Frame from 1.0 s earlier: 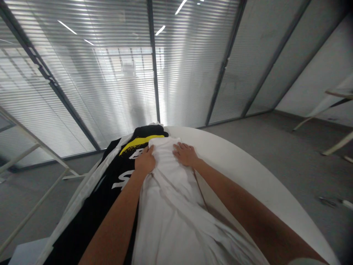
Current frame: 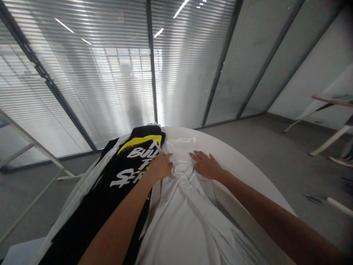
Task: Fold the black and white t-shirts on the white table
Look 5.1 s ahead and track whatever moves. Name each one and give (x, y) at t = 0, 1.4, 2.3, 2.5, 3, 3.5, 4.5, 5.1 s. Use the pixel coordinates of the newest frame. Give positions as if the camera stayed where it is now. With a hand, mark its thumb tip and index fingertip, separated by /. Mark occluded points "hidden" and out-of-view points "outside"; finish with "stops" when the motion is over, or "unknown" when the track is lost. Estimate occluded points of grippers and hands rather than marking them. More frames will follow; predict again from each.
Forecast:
white t-shirt: (185, 199) (183, 194) (191, 199) (191, 197) (193, 192) (192, 199) (186, 197) (186, 195)
left hand: (172, 162)/(172, 154) (174, 168)/(177, 159) (185, 224)/(187, 207) (189, 231)/(188, 208) (187, 240)/(186, 218) (179, 224)/(183, 211) (174, 219)/(180, 208) (176, 221)/(185, 206)
right hand: (195, 164)/(189, 154) (195, 176)/(194, 165) (199, 197)/(194, 182) (206, 193)/(197, 180) (208, 187)/(207, 172) (216, 183)/(210, 177) (196, 212)/(193, 208) (192, 234)/(180, 231)

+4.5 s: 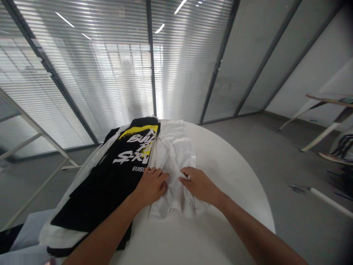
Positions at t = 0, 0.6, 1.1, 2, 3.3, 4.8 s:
left hand: (164, 182)/(169, 177) (165, 184)/(173, 174) (159, 170)/(161, 169) (169, 186)/(172, 166) (165, 173)/(164, 163) (158, 203)/(156, 208)
right hand: (181, 177)/(179, 176) (174, 187)/(166, 186) (178, 200)/(171, 177) (181, 176)/(179, 177) (181, 182)/(172, 174) (190, 209)/(182, 209)

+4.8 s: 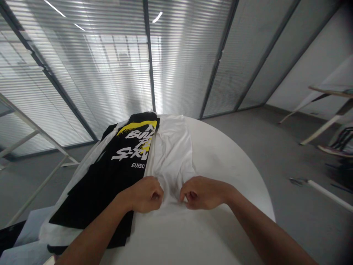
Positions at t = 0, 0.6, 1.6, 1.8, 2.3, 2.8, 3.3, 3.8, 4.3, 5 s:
white t-shirt: (173, 165) (174, 167) (178, 177) (177, 177) (177, 179) (177, 170) (178, 170) (177, 170) (173, 175) (176, 180)
left hand: (158, 200)/(157, 205) (164, 190)/(165, 188) unknown
right hand: (191, 206)/(183, 205) (183, 188)/(187, 189) (183, 174)/(181, 175) (183, 173)/(181, 175) (182, 176)/(177, 175) (171, 195)/(166, 191) (165, 198)/(164, 196) (168, 193)/(161, 190) (176, 180)/(174, 166) (182, 167)/(179, 161)

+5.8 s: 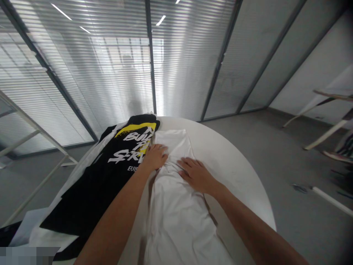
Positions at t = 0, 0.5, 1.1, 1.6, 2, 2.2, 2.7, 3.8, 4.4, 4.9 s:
left hand: (166, 154)/(167, 148) (163, 153)/(163, 146) (163, 153)/(168, 148) (159, 141)/(158, 139) (163, 145)/(160, 142) (158, 145)/(158, 141) (155, 145)/(153, 131) (154, 150)/(161, 141) (161, 151)/(158, 143) (154, 147)/(150, 146)
right hand: (181, 172)/(178, 162) (186, 168)/(182, 161) (194, 157)/(195, 150) (188, 143)/(190, 146) (185, 143)/(190, 145) (187, 140)/(190, 140) (188, 139)/(191, 137) (190, 140)/(187, 136) (174, 149)/(175, 141) (182, 145)/(182, 139)

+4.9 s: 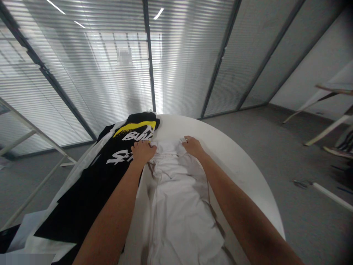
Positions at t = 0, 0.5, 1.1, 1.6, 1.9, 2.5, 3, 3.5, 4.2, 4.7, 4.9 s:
white t-shirt: (180, 197) (180, 197) (177, 189) (178, 192) (179, 193) (179, 193) (179, 194) (178, 194) (179, 197) stops
left hand: (154, 147)/(150, 146) (155, 147)/(155, 145) (155, 136)/(153, 129) (151, 145)/(153, 139) (152, 143)/(154, 141) (154, 145)/(156, 140) (162, 147)/(157, 146) (165, 147)/(166, 139) (162, 147)/(161, 141) (161, 146)/(159, 141) (159, 145)/(158, 140)
right hand: (183, 144)/(183, 138) (183, 146)/(187, 145) (191, 132)/(193, 128) (193, 137)/(196, 136) (192, 137)/(192, 138) (187, 147)/(187, 143) (181, 136)/(185, 131) (186, 139)/(187, 137) (195, 143)/(194, 142) (189, 149)/(190, 146) (188, 150)/(189, 145)

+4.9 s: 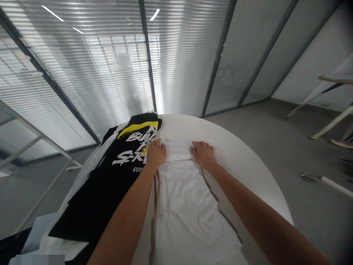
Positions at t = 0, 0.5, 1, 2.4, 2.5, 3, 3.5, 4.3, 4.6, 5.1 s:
white t-shirt: (185, 194) (185, 193) (185, 193) (180, 180) (180, 181) (178, 182) (178, 182) (180, 180) (176, 164) (177, 166)
left hand: (162, 144)/(161, 139) (161, 145)/(158, 140) (161, 145)/(159, 139) (159, 148)/(162, 145) (157, 149)/(160, 148) (162, 148)/(163, 154) (174, 153)/(173, 149) (161, 154)/(163, 149) (161, 144)/(160, 138) (188, 168)/(184, 166)
right hand: (192, 147)/(192, 143) (192, 148)/(197, 141) (191, 149)/(193, 145) (203, 148)/(202, 148) (207, 149)/(204, 152) (202, 155)/(196, 159) (184, 159)/(181, 150) (194, 151)/(192, 140) (194, 150)/(194, 138) (190, 152)/(187, 148)

